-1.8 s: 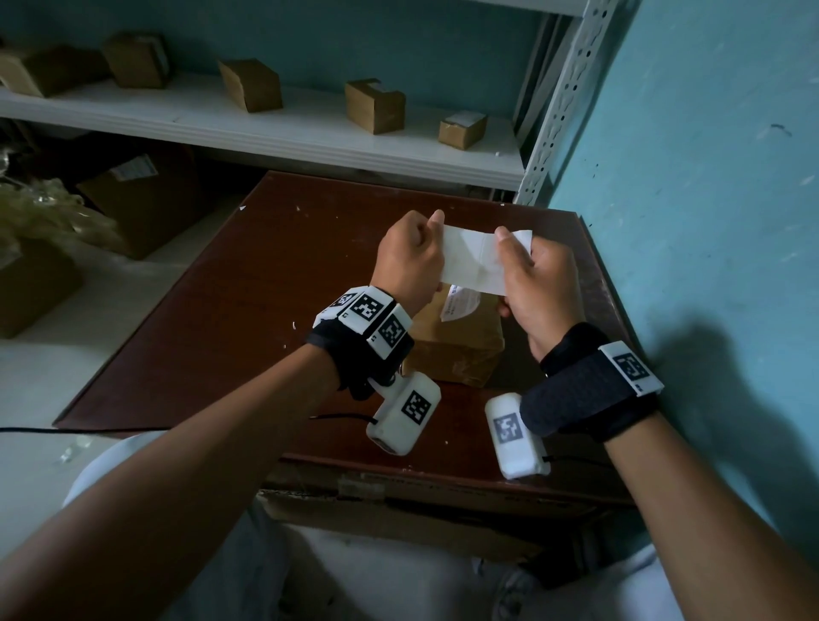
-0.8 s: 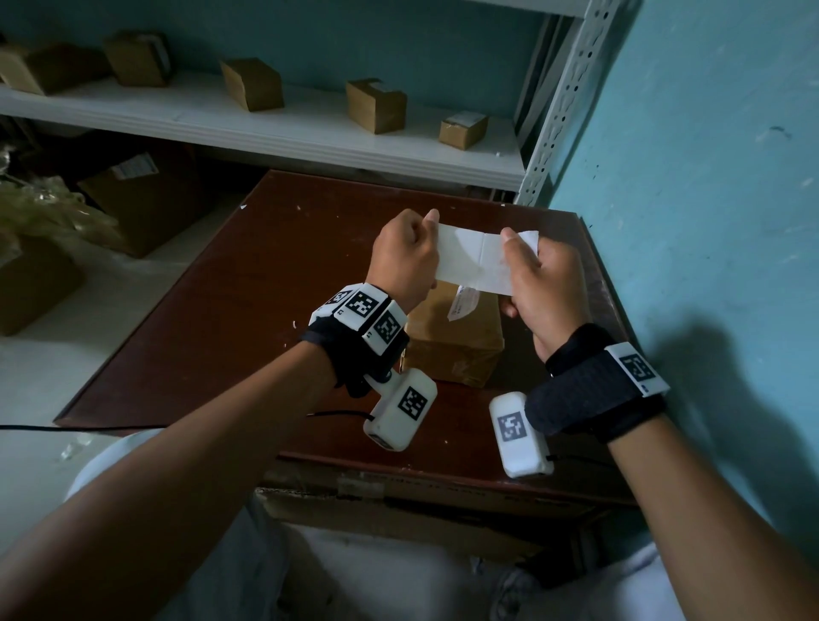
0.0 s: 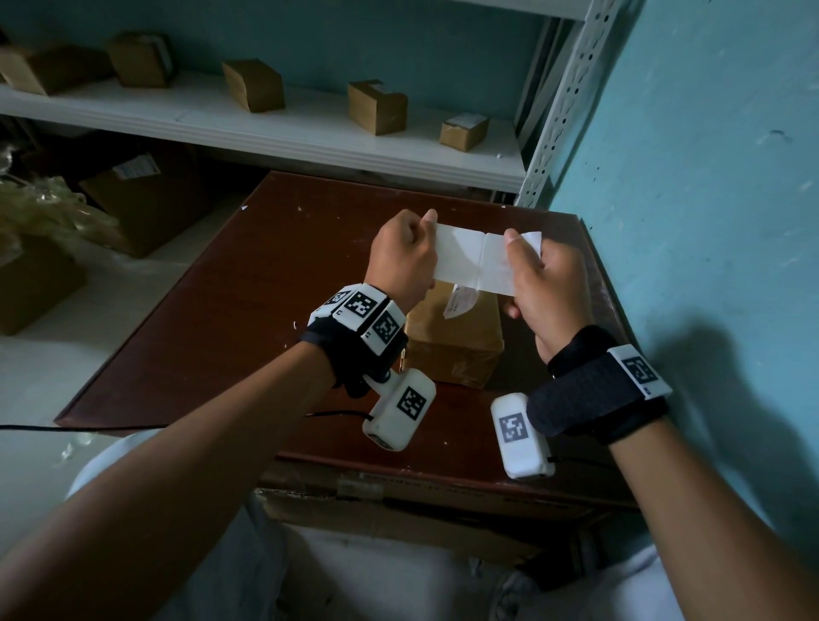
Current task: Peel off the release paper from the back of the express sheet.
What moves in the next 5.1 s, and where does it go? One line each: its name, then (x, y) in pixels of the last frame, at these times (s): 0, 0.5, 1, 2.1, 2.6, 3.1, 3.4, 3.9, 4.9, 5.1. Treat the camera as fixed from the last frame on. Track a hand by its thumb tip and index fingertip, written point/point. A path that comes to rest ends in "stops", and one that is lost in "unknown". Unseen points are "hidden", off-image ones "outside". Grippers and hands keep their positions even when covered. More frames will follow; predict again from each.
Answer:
left hand: (430, 208)/(433, 232) (426, 204)/(428, 227) (426, 204)/(425, 229) (424, 202)/(424, 226) (422, 202)/(424, 227) (422, 202)/(423, 226) (421, 201)/(423, 226) (421, 200)/(421, 226) (417, 197)/(419, 222) (415, 197)/(417, 222)
right hand: (511, 234)/(505, 263) (517, 235)/(509, 259) (518, 234)/(512, 263) (520, 234)/(516, 264) (523, 231)/(518, 260) (523, 232)/(518, 261) (524, 231)/(520, 259) (525, 232)/(522, 260) (531, 227)/(524, 255) (531, 227)/(526, 251)

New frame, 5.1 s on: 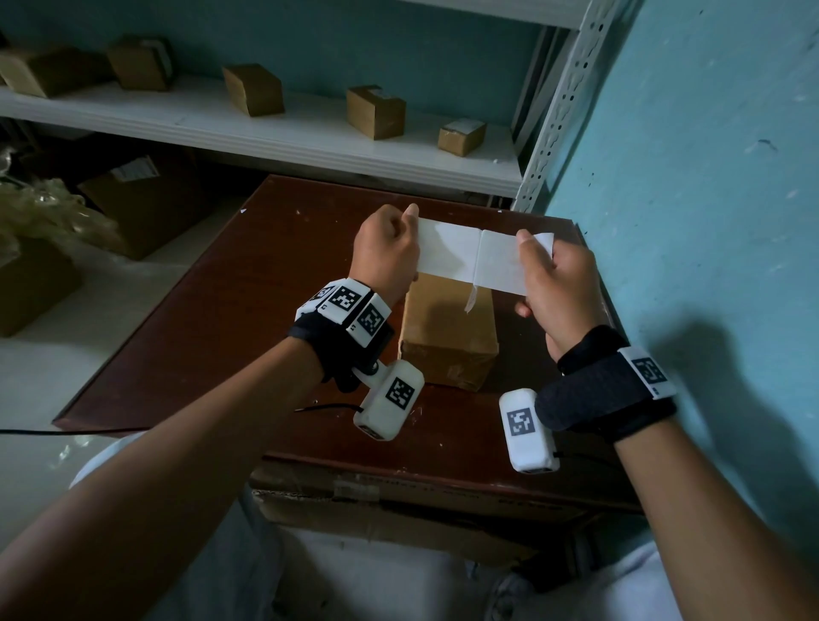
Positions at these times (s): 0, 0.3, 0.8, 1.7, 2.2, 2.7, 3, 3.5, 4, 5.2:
white printed express label: (448, 251) (447, 250) (446, 250) (445, 248) (446, 248) (445, 247) (443, 246) (442, 245) (441, 245) (435, 241)
white release paper: (509, 262) (511, 262) (511, 262) (514, 261) (516, 261) (517, 261) (517, 260) (520, 260) (522, 261) (527, 262)
left hand: (411, 202)/(413, 227) (410, 201)/(412, 224) (409, 200)/(410, 225) (407, 199)/(411, 221) (405, 198)/(409, 221) (404, 196)/(408, 219) (401, 195)/(406, 220) (399, 193)/(403, 218) (397, 194)/(401, 220) (383, 192)/(389, 218)
right hand: (525, 232)/(520, 256) (526, 232)/(523, 252) (528, 228)/(526, 250) (532, 229)/(532, 254) (536, 229)/(533, 256) (534, 231)/(531, 257) (538, 229)/(535, 257) (540, 231)/(538, 257) (543, 232)/(538, 257) (552, 234)/(547, 254)

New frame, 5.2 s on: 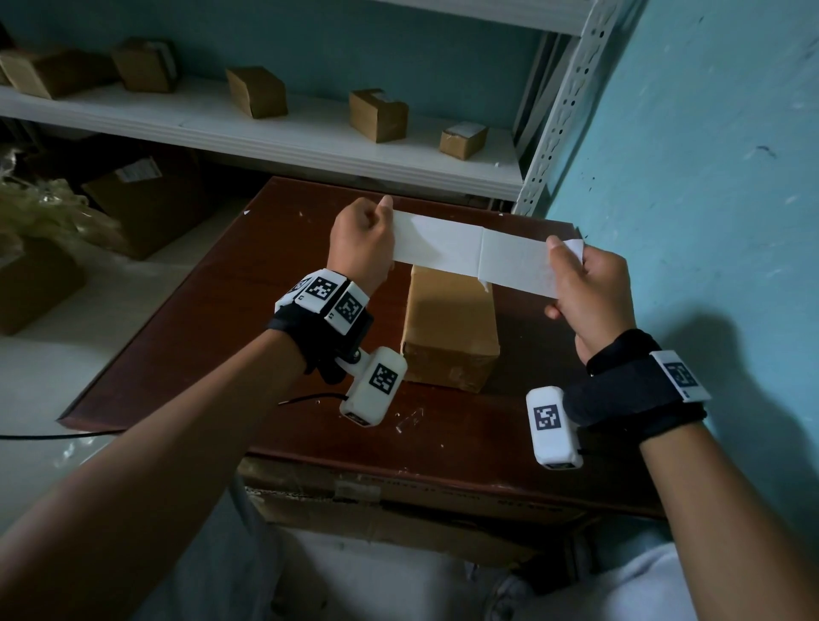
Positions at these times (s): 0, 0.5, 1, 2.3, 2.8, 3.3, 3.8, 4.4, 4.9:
white printed express label: (438, 243) (435, 241) (434, 241) (431, 239) (431, 239) (429, 237) (424, 237) (384, 244) (398, 245)
white release paper: (529, 265) (532, 264) (534, 265) (538, 262) (539, 261) (539, 262) (542, 263) (581, 274) (590, 285)
left hand: (387, 194)/(392, 220) (381, 191)/(385, 217) (379, 191)/(383, 217) (375, 190)/(380, 214) (372, 189)/(377, 215) (369, 187)/(375, 214) (365, 186)/(371, 211) (357, 187)/(366, 211) (374, 187)/(381, 211)
right hand: (553, 237)/(548, 258) (560, 238)/(552, 256) (562, 240)/(553, 260) (567, 239)/(558, 257) (569, 240)/(561, 257) (572, 241)/(561, 261) (574, 241)/(565, 259) (602, 239)/(584, 267) (609, 249)/(614, 276)

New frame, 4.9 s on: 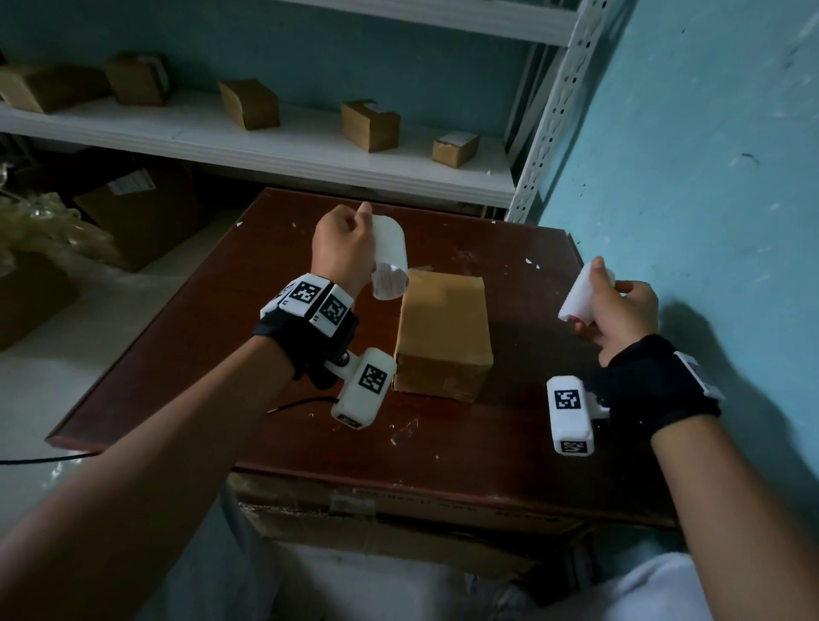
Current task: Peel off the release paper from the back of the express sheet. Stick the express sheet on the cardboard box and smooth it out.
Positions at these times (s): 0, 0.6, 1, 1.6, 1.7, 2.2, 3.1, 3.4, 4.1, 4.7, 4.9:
white printed express label: (389, 256) (395, 258) (406, 253) (408, 246) (409, 247) (413, 250) (418, 253) (430, 257) (449, 258) (461, 257) (457, 262)
white release paper: (580, 294) (532, 332) (532, 332) (532, 332) (532, 332) (532, 332) (532, 332) hidden hidden hidden hidden
left hand: (364, 199)/(372, 223) (370, 200)/(376, 224) (373, 201)/(384, 229) (371, 204)/(386, 227) (372, 205)/(386, 228) (381, 212)/(395, 231) (387, 247)/(402, 250) (393, 242)/(409, 245) (400, 249)/(421, 247) (423, 254)/(443, 230) (429, 265)/(443, 236)
right hand: (599, 256)/(605, 283) (587, 243)/(599, 252) (431, 303)/(418, 279) (437, 291)/(432, 260) (439, 289)/(433, 260) (447, 282)/(438, 257) (452, 277)/(445, 257) (466, 266)/(460, 251) (493, 259)/(487, 244) (480, 283)/(487, 252) (476, 291)/(480, 257)

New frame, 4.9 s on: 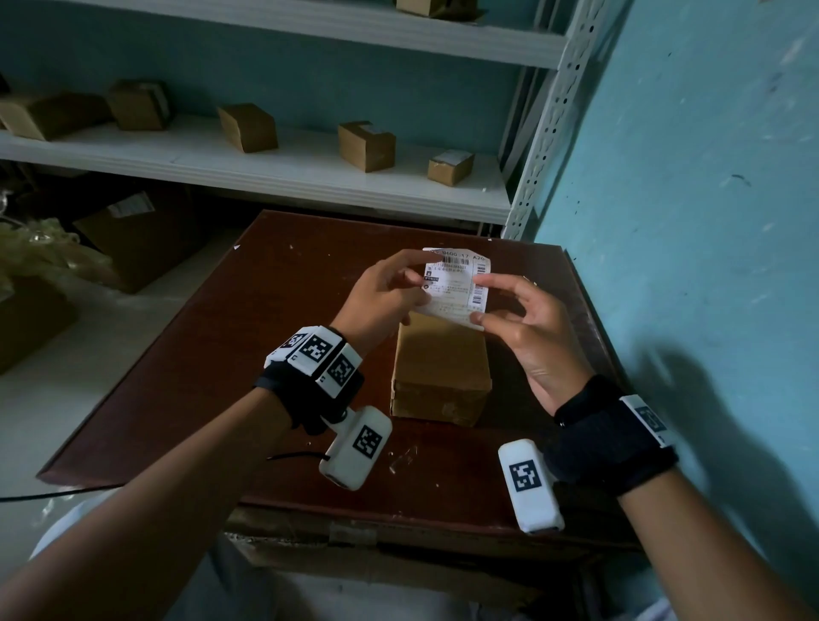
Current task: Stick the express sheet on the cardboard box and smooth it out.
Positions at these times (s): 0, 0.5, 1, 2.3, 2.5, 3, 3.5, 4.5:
white printed express label: (453, 287) (449, 296) (450, 318) (448, 314) (447, 315) (443, 325) stops
left hand: (426, 290)/(438, 261) (423, 308)/(435, 270) (430, 323)/(437, 287) (426, 334)/(429, 272) (426, 337)/(426, 271) (427, 338)/(423, 278) (425, 343)/(436, 314) (431, 344)/(439, 313)
right hand: (473, 316)/(476, 282) (466, 328)/(470, 285) (464, 331)/(470, 295) (464, 338)/(471, 290) (463, 341)/(472, 288) (462, 347)/(470, 296) stops

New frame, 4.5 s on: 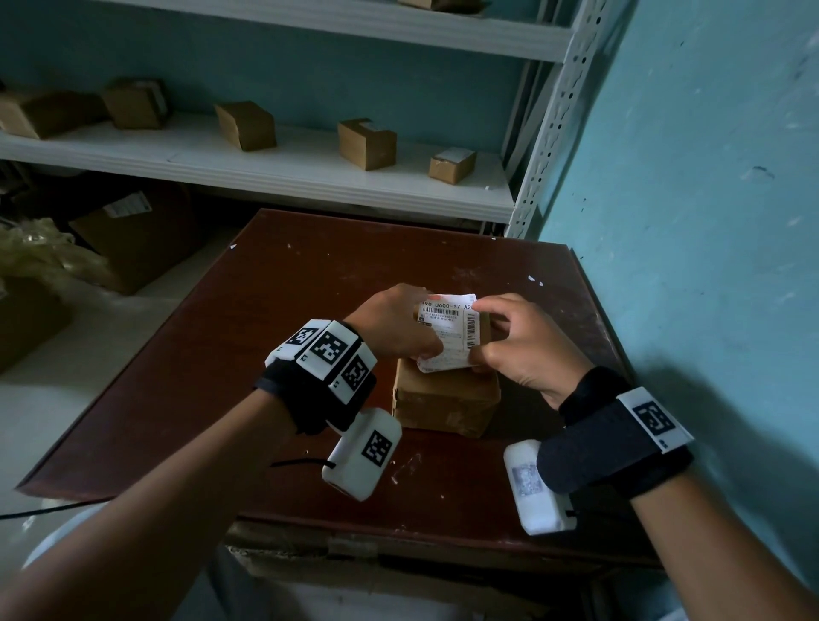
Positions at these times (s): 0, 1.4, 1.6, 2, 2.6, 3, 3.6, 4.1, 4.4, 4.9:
left hand: (435, 347)/(443, 314) (437, 351)/(444, 324) (438, 358)/(446, 328) (436, 355)/(446, 324) (437, 358)/(446, 330) (436, 356)/(446, 327) (435, 354)/(442, 322) (432, 358)/(440, 320) (431, 347)/(436, 298) (440, 339)/(444, 294)
right hand: (467, 354)/(473, 300) (467, 351)/(480, 302) (469, 357)/(476, 307) (470, 356)/(474, 310) (466, 364)/(471, 316) (469, 362)/(471, 311) (468, 364)/(471, 314) (469, 360)/(476, 307) (465, 350)/(471, 306) (456, 336)/(452, 307)

